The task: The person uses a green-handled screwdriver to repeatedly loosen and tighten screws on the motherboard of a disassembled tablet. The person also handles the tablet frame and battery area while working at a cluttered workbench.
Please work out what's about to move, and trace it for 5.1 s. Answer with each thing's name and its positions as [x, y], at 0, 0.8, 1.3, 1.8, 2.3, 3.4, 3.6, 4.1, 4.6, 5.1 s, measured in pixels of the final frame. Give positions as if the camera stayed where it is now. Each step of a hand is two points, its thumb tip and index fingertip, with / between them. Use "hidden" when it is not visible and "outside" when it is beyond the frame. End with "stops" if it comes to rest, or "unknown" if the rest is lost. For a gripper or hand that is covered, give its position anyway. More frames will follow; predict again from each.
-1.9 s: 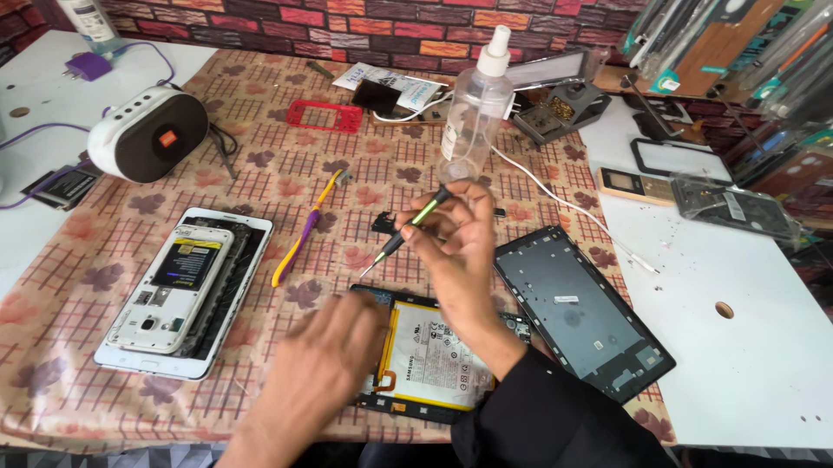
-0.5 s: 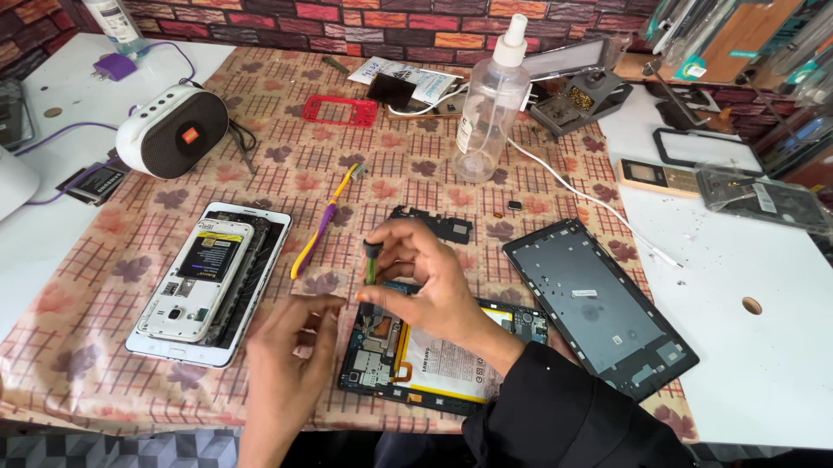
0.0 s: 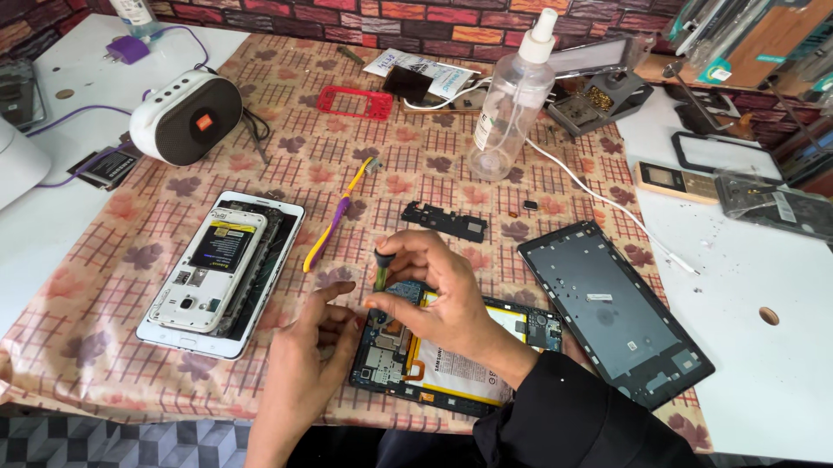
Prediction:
green and black screwdriver: [380, 283] [377, 283] [380, 273] [381, 279] [390, 286] [809, 156] outside [575, 214] [454, 275] [453, 282]
left hand: [353, 328]/[348, 288] [360, 320]/[356, 302] [359, 323]/[359, 306] [361, 329]/[363, 315] [375, 331]/[376, 318] [537, 290]/[548, 273] [577, 284]/[579, 269] [468, 302]/[462, 299] [415, 325]/[419, 312] [409, 329]/[413, 316]
right hand: [371, 305]/[384, 250] [375, 317]/[378, 253] [372, 302]/[380, 245] [377, 292]/[383, 249] [392, 298]/[395, 260] [814, 166]/outside outside [570, 222]/[628, 164] [446, 294]/[464, 245] [440, 300]/[460, 252]

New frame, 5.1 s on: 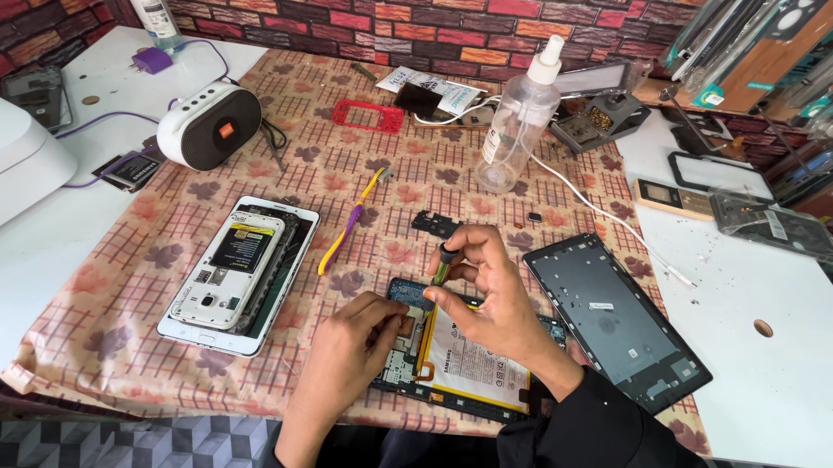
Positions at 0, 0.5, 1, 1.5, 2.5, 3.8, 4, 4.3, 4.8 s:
green and black screwdriver: [440, 277] [433, 274] [418, 289] [429, 276] [418, 272] [429, 251] [425, 253] [417, 258] [417, 257]
left hand: [396, 323]/[401, 311] [395, 322]/[400, 311] [391, 325]/[396, 315] [400, 324]/[403, 316] [398, 318]/[396, 311] [392, 297]/[398, 286] [391, 297]/[397, 288] [392, 299]/[397, 288] [392, 306]/[395, 295]
right hand: [427, 294]/[447, 248] [424, 292]/[442, 245] [414, 308]/[426, 264] [424, 297]/[436, 252] [413, 283]/[422, 244] [424, 271]/[438, 223] [419, 272]/[433, 226] [416, 278]/[425, 233] [417, 279]/[422, 232]

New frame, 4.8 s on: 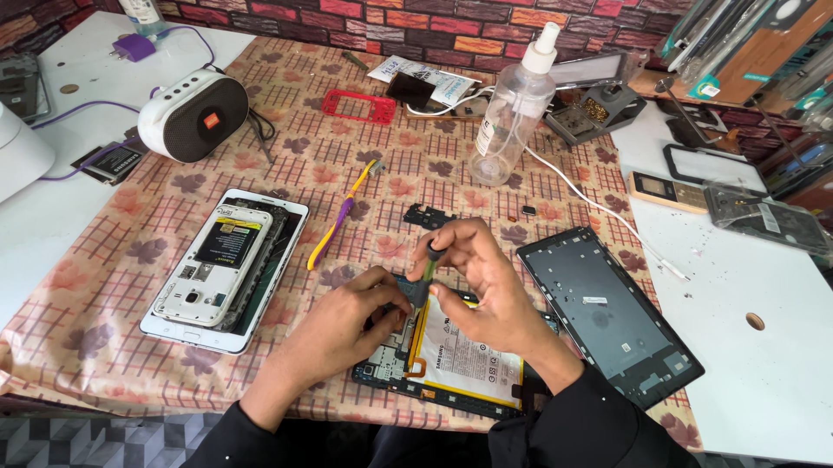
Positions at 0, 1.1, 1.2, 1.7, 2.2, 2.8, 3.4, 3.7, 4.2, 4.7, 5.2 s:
green and black screwdriver: [427, 274] [434, 269] [437, 268] [451, 255] [648, 184] [644, 190] [456, 269] [439, 283] [425, 300] [426, 294] [405, 318]
left hand: [399, 322]/[402, 311] [411, 322]/[407, 310] [414, 318]/[408, 306] [419, 319]/[414, 309] [510, 315]/[528, 293] [543, 312]/[546, 301] [424, 382]/[408, 352] [422, 402]/[406, 382] [411, 392]/[403, 378] [406, 392]/[391, 357] [405, 393]/[388, 358]
right hand: [426, 297]/[432, 248] [436, 285]/[445, 238] [439, 284]/[449, 234] [453, 269]/[474, 220] [652, 193]/[736, 162] [636, 197]/[716, 166] [445, 286]/[470, 240] [430, 305]/[451, 258] [419, 321]/[436, 272] [416, 317]/[437, 265] [402, 350]/[410, 298]

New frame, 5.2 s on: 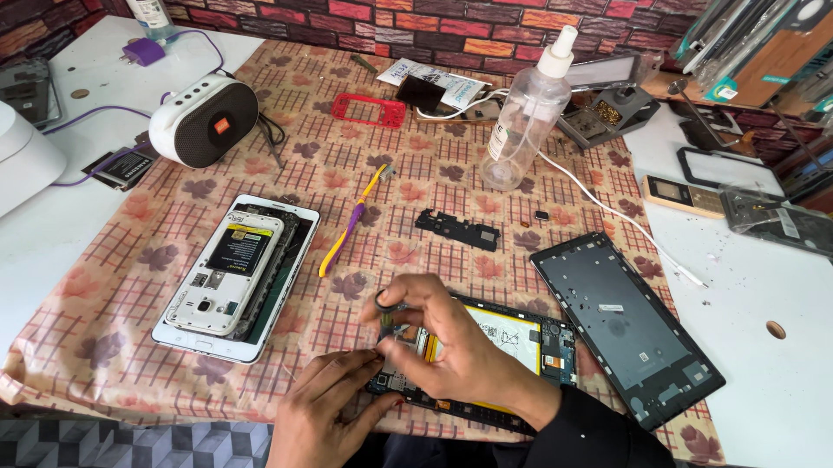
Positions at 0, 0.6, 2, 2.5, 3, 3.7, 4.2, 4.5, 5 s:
green and black screwdriver: [387, 322] [393, 318] [384, 318] [381, 322] [385, 321] [392, 314] [416, 296] [411, 301] [414, 303]
left hand: [391, 400]/[374, 364] [390, 402]/[375, 365] [360, 388]/[367, 370] [360, 387]/[364, 368] [363, 384]/[361, 370] [377, 360]/[368, 358] stops
right hand: [384, 355]/[391, 302] [383, 339]/[396, 289] [384, 344]/[391, 295] [381, 349]/[390, 297] [381, 345]/[395, 296] [402, 328]/[409, 282] [419, 311]/[442, 259] stops

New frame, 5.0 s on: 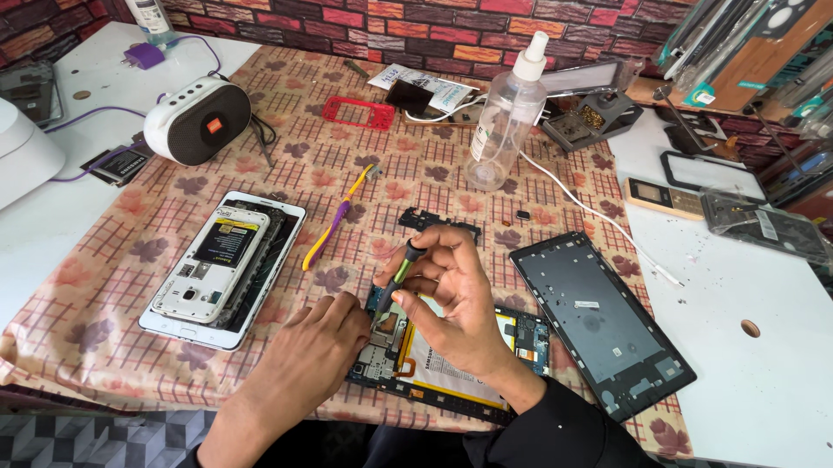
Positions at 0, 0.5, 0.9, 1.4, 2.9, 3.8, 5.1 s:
green and black screwdriver: [396, 282] [393, 286] [382, 294] [385, 293] [381, 290] [414, 256] [395, 294]
left hand: [362, 341]/[356, 332] [355, 339]/[353, 328] [349, 347]/[349, 331] [349, 346]/[348, 332] [362, 337]/[356, 328] [508, 355]/[506, 332] [354, 338]/[351, 327]
right hand: [399, 293]/[418, 245] [392, 300]/[409, 251] [379, 313]/[392, 266] [381, 315]/[394, 268] [383, 307]/[395, 265] [428, 250]/[457, 220] [387, 314]/[400, 266]

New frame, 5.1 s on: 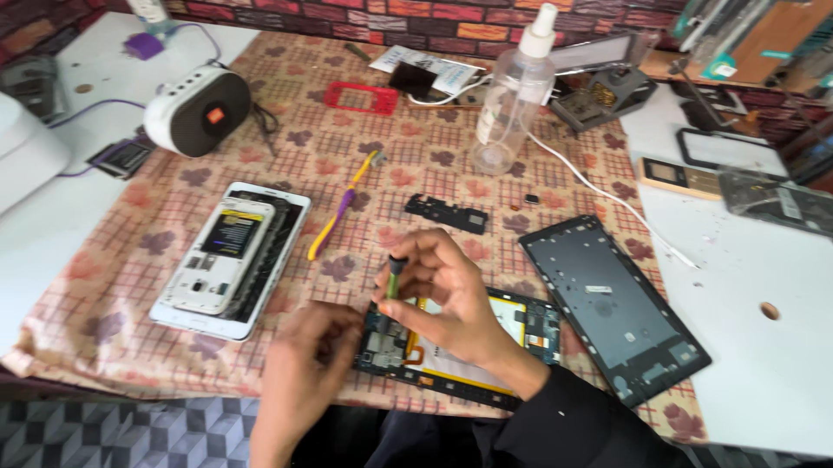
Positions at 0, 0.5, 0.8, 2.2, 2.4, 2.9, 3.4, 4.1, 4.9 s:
green and black screwdriver: [392, 287] [389, 301] [388, 302] [386, 304] [388, 318] [382, 316] [383, 311] stops
left hand: [353, 332]/[350, 321] [362, 348]/[357, 339] [364, 348]/[359, 339] [361, 349]/[354, 338] [362, 349]/[354, 337] [359, 353]/[352, 341] [360, 361]/[364, 346] stops
right hand: [384, 308]/[396, 258] [383, 319]/[390, 276] [382, 322]/[388, 278] [370, 328]/[390, 276] [367, 342]/[391, 291] [388, 331]/[388, 301] [379, 338]/[387, 292] [373, 341]/[376, 284] [380, 335]/[380, 282]

